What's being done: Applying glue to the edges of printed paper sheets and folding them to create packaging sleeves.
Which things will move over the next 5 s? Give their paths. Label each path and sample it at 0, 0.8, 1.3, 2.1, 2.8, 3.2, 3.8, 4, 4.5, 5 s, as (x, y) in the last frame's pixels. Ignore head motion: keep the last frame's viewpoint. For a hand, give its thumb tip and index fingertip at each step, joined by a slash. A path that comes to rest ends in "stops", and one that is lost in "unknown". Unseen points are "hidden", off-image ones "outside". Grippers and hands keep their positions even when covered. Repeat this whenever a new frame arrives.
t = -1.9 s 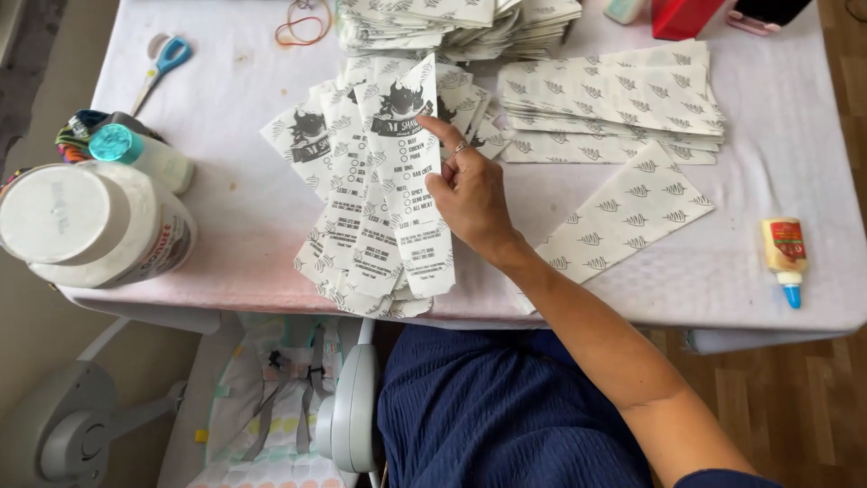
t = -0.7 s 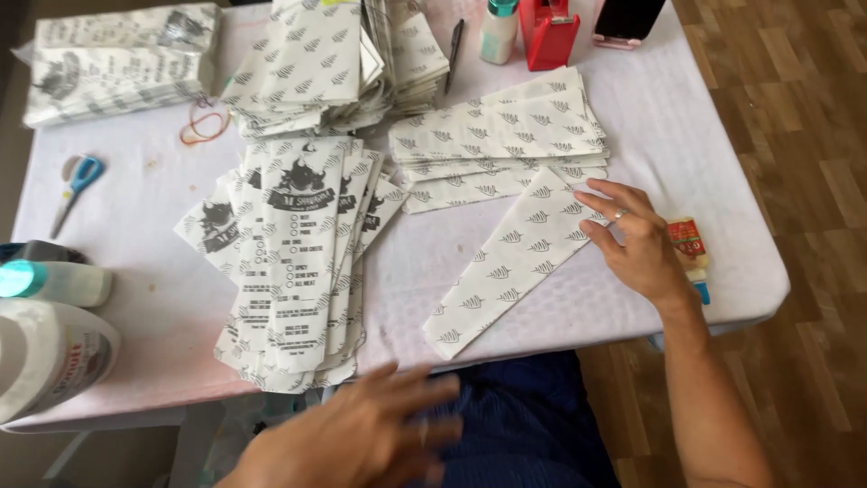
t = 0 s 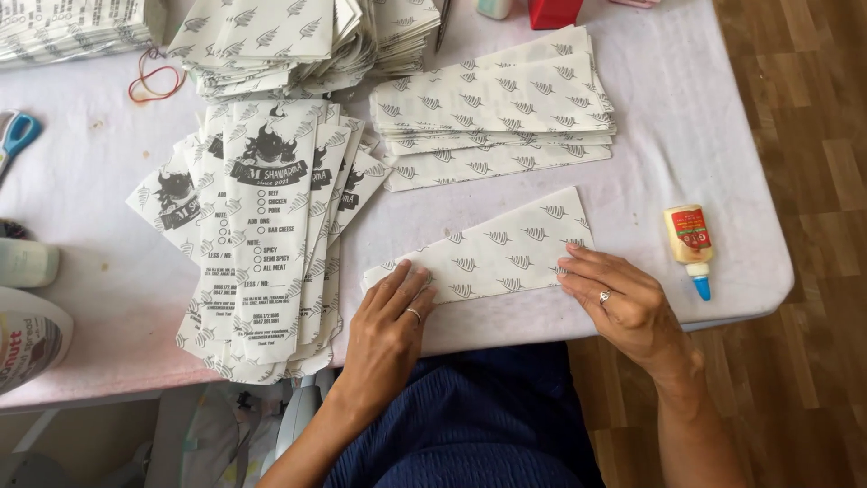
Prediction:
glue bottle with blue tip: (691, 244) (691, 244) (691, 244) (718, 279) (594, 270) (643, 269) (572, 280) (485, 289) (615, 255) (649, 267)
left hand: (425, 303)/(432, 294) (416, 307)/(429, 291) (418, 308)/(439, 290) (416, 286)/(423, 289) (416, 270)/(410, 275) (415, 264)/(402, 271) (407, 258)/(400, 267) (405, 255)/(401, 262) (410, 262)/(399, 269) (416, 275)/(405, 278)
right hand: (571, 282)/(563, 279) (569, 274)/(564, 274) (591, 268)/(589, 259) (718, 284)/(743, 270) (586, 273)/(611, 261) (635, 268)/(661, 264) (567, 281)/(589, 270) (472, 293)/(489, 276) (605, 257)/(632, 253) (648, 260)/(671, 259)

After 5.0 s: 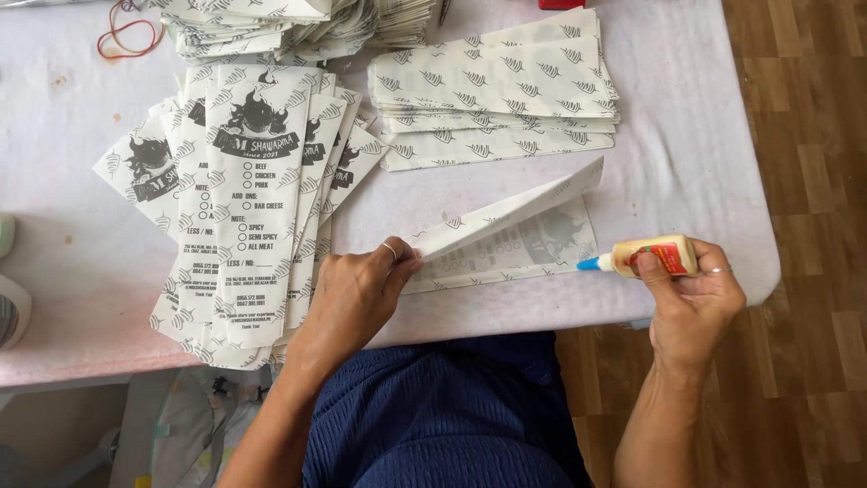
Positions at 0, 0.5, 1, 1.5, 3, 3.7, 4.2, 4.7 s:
glue bottle with blue tip: (648, 258) (647, 223) (671, 230) stops
printed paper sleeve: (494, 236) (488, 240) (479, 238) (479, 238) (478, 243) (483, 241) (488, 298) (275, 215)
printed paper sleeve: hidden hidden hidden hidden hidden hidden (489, 75) (494, 152)
left hand: (414, 260)/(402, 263) (412, 291)/(428, 281) (420, 286)/(427, 284) (418, 288)/(430, 276) (407, 279)/(409, 218) (496, 315)/(472, 234) (435, 321)/(429, 277) (261, 232)/(231, 209)
right hand: (648, 251)/(670, 250) (625, 227)/(629, 206) (565, 262)/(559, 266) (565, 265)/(549, 266) (493, 301)/(516, 182) (495, 351)/(513, 241) (575, 159)/(583, 114) (557, 175)/(519, 157)

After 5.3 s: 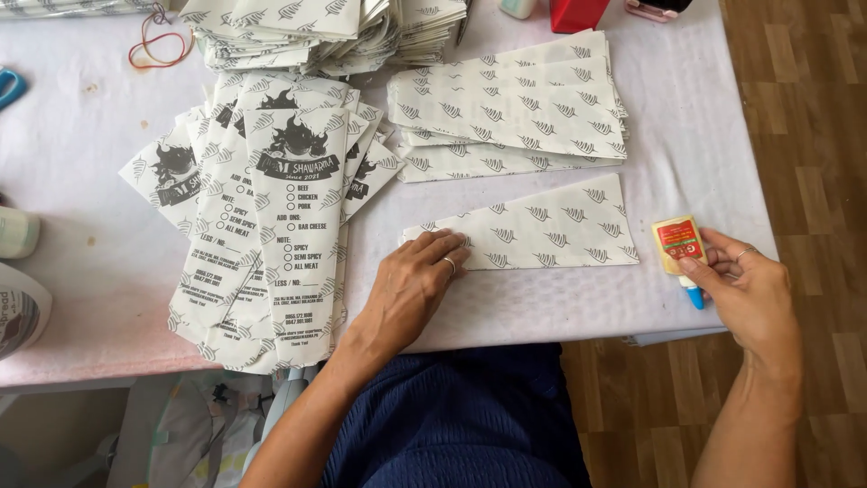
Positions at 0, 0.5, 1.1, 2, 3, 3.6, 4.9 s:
glue bottle with blue tip: (681, 253) (742, 266) (623, 257) (641, 259) (703, 247) (712, 254) (712, 254)
left hand: (463, 268)/(467, 250) (455, 252)/(454, 255) (454, 246)/(455, 249) (448, 234)/(451, 239) (454, 268)/(464, 261) (447, 269)/(463, 259) (498, 249)/(482, 204)
right hand: (686, 259)/(707, 235) (749, 267)/(766, 250) (613, 257)/(644, 248) (638, 254)/(665, 258) (701, 240)/(721, 231) (601, 258)/(597, 259) (563, 260)/(589, 180)

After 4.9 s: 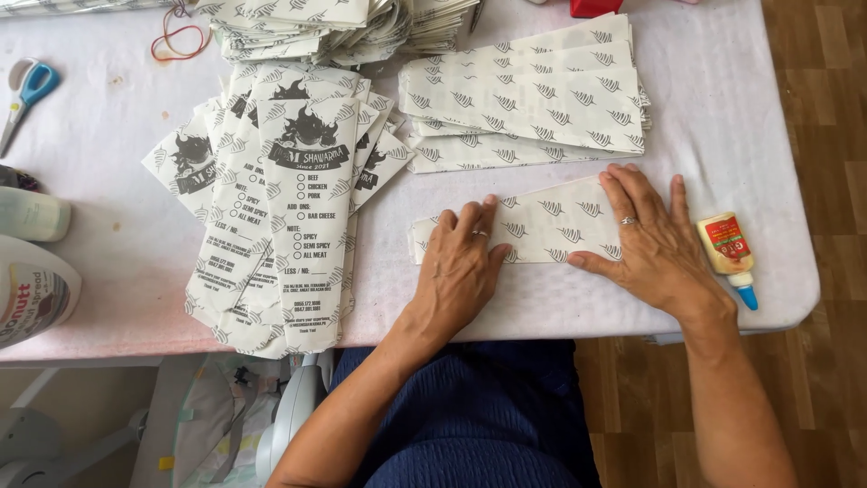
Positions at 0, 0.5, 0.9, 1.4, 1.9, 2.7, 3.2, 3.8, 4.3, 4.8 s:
glue bottle with blue tip: (727, 251) (727, 251) (727, 251) (727, 251) (727, 251) (729, 256) (688, 254) (649, 252) (716, 258) (507, 255)
printed paper sleeve: (535, 228) (539, 225) (532, 222) (530, 268) (329, 205) (375, 229) stops
printed paper sleeve: hidden hidden hidden (522, 99) (520, 109) (544, 229) (553, 222) (556, 224) (550, 216) (542, 206)
left hand: (505, 245)/(489, 199) (453, 262)/(431, 215) (455, 263)/(426, 208) (520, 365)/(526, 280) (297, 247)/(265, 213) (474, 264)/(476, 252) (470, 252)/(466, 251) (463, 239)/(459, 243) (463, 234)/(460, 245) (450, 219)/(446, 223)
right hand: (572, 258)/(602, 176) (479, 317)/(508, 201) (584, 245)/(658, 162) (619, 244)/(665, 184) (542, 152)/(535, 123) (719, 246)/(735, 235) (693, 260)/(726, 244) (641, 251)/(668, 246) (717, 252)/(741, 259) (504, 260)/(525, 256)

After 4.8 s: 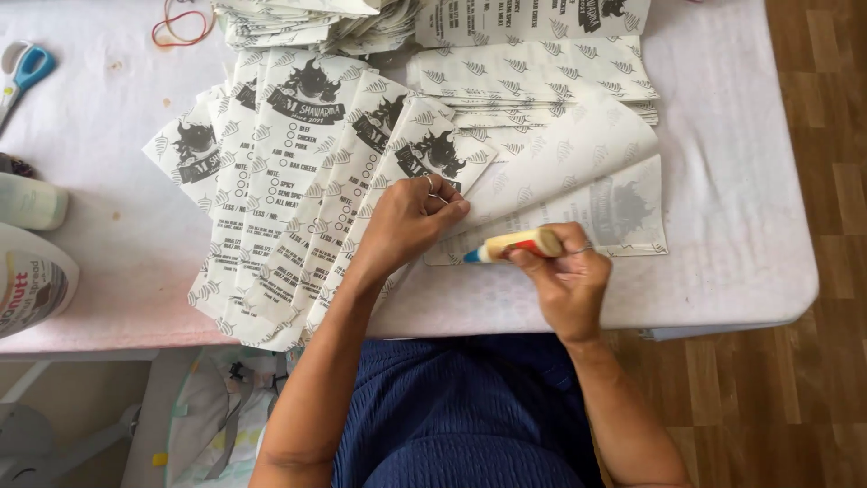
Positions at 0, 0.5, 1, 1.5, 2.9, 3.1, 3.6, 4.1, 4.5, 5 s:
glue bottle with blue tip: (518, 245) (714, 247) (723, 245) stops
printed paper sleeve: (555, 197) (558, 221) (554, 219) (555, 221) (539, 227) (534, 226) (519, 228) (535, 270) (398, 212) (353, 186)
printed paper sleeve: (535, 20) (535, 20) (535, 20) (535, 20) (535, 20) (535, 20) (535, 20) (535, 20) (520, 60) (535, 117)
left hand: (461, 209)/(456, 214) (474, 259)/(481, 247) (472, 262)/(482, 249) (476, 256)/(484, 253) (449, 256)/(438, 214) (448, 259)/(437, 216) (436, 267)/(435, 213) (497, 332)/(522, 279) (376, 246)/(374, 208) (398, 249)/(410, 228)
right hand: (514, 251)/(536, 246) (720, 220)/(738, 210) (631, 253)/(625, 254) (633, 251)/(611, 251) (506, 305)/(538, 190) (588, 234)/(652, 162) (584, 301)/(631, 217) (631, 201)/(651, 165) (565, 102)/(553, 62) (577, 136)/(572, 134)

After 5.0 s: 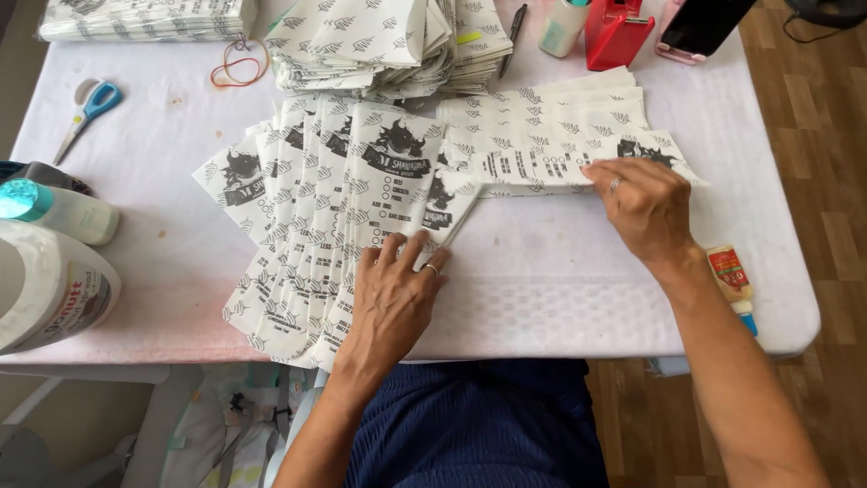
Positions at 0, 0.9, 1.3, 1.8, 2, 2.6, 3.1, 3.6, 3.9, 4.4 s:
glue bottle with blue tip: (730, 279) (749, 286) (786, 300) (798, 268) (793, 264) (789, 268) (773, 319) (685, 296) (741, 297) (653, 294)
printed paper sleeve: (390, 217) (411, 234) stops
printed paper sleeve: (562, 160) (578, 264) (579, 262) (590, 301) (579, 262) (558, 272) (569, 268) (575, 264) (573, 258) (574, 256)
left hand: (427, 276)/(439, 257) (515, 292)/(517, 264) (526, 305)/(526, 267) (528, 329)/(533, 325) (494, 262)/(497, 239) (522, 296)/(523, 277) (522, 280)/(514, 277) (518, 253)/(502, 257) (516, 249)/(503, 253) (513, 245)/(503, 248)
right hand: (592, 178)/(587, 177) (730, 282)/(747, 277) (794, 301)/(822, 298) (801, 263)/(817, 277) (802, 258)/(812, 270) (799, 263)/(811, 272) (787, 323)/(809, 316) (688, 295)/(717, 294) (735, 291)/(766, 300) (650, 292)/(675, 294)

